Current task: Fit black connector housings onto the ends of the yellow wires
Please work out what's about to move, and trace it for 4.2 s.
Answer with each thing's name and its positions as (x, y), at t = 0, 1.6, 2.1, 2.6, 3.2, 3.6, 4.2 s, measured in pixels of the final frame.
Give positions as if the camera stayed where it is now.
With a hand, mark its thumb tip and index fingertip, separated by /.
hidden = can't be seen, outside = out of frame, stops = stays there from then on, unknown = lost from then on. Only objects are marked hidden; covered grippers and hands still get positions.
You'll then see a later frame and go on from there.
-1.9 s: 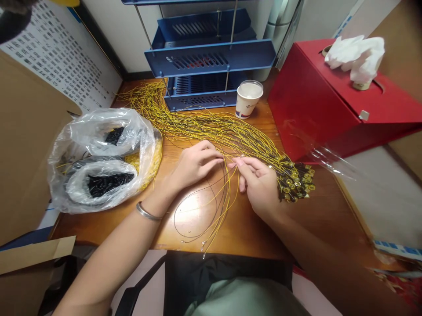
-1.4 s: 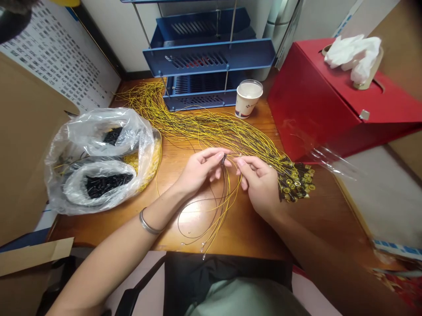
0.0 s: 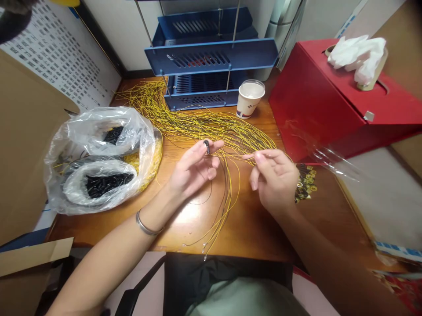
small black connector housing: (206, 144) (223, 151) (229, 157) (224, 154) (204, 141) (226, 156) (223, 152)
left hand: (209, 144)/(216, 148) (226, 155)/(225, 153) (231, 161)/(232, 159) (227, 156)/(227, 154) (212, 145)/(212, 142) (230, 161)/(231, 158) (226, 157)/(227, 153)
right hand: (258, 154)/(258, 157) (267, 175)/(265, 164) unknown

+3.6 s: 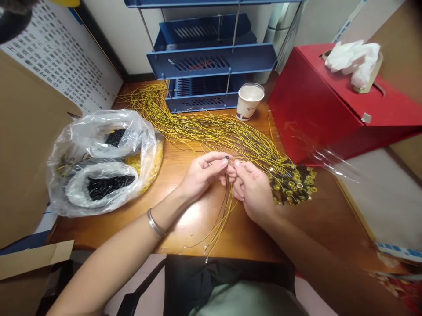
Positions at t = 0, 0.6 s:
right hand: (234, 160)/(232, 170) (243, 158)/(239, 165)

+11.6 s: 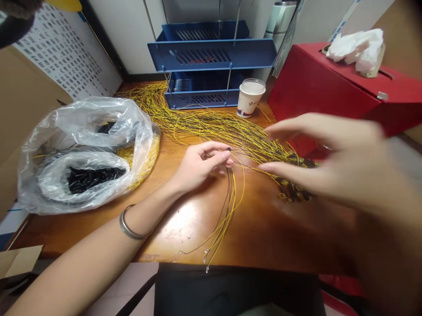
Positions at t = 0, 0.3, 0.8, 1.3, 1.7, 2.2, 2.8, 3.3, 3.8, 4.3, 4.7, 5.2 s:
small black connector housing: (229, 149) (224, 142) (219, 137) (213, 133) (225, 143) (229, 146) (214, 148) (202, 151) (204, 154) (200, 152) (200, 152) (197, 151)
yellow and black wire lead: (247, 164) (237, 163) (235, 161) (250, 148) (250, 151) (292, 153) (303, 149) (301, 147) (301, 149) (303, 148) (302, 149) (309, 150)
left hand: (234, 154)/(230, 151) (229, 146)/(227, 142) (223, 140)/(223, 137) (224, 141)/(222, 136) (231, 150)/(231, 144) (232, 151)/(233, 147) (213, 147)/(209, 145) (231, 150)/(230, 147) (233, 151)/(230, 155) (227, 147)/(227, 150) (228, 146)/(227, 150) (223, 142)/(222, 147)

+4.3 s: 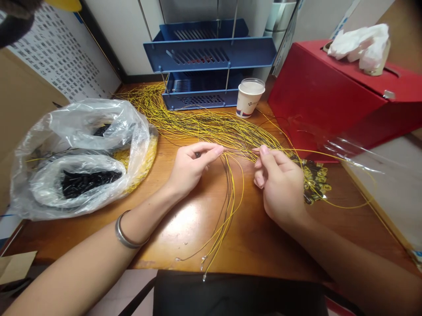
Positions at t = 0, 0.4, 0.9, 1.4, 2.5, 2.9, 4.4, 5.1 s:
small black connector housing: (197, 154) (196, 155) (194, 154) (195, 153) (202, 162) stops
yellow and black wire lead: (303, 150) (303, 151) (310, 153) (309, 149) (317, 172) (320, 166) stops
left hand: (224, 149)/(224, 152) (225, 148)/(224, 152) (220, 144)/(219, 149) (222, 145)/(223, 146) (233, 159)/(230, 163) (233, 162)/(231, 161) (232, 159)/(230, 161) (235, 161)/(233, 164)
right hand: (261, 145)/(255, 157) (258, 148)/(250, 158) (261, 146)/(253, 155) (263, 145)/(256, 157) (240, 165)/(236, 165) (241, 165)/(240, 164) (240, 161)/(241, 166) (234, 166)/(234, 172)

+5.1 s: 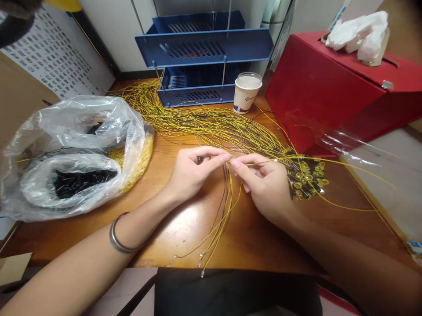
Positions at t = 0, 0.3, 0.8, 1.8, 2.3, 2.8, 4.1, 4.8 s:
yellow and black wire lead: (313, 159) (316, 165) (316, 159) (318, 164) (316, 171) (315, 171) (311, 166) (311, 154)
left hand: (232, 157)/(230, 160) (230, 156)/(228, 160) (225, 170)/(232, 157) (223, 166)/(228, 166) (224, 164)/(226, 164) (226, 164)/(228, 164) (224, 160)/(221, 172) (225, 163)/(230, 152)

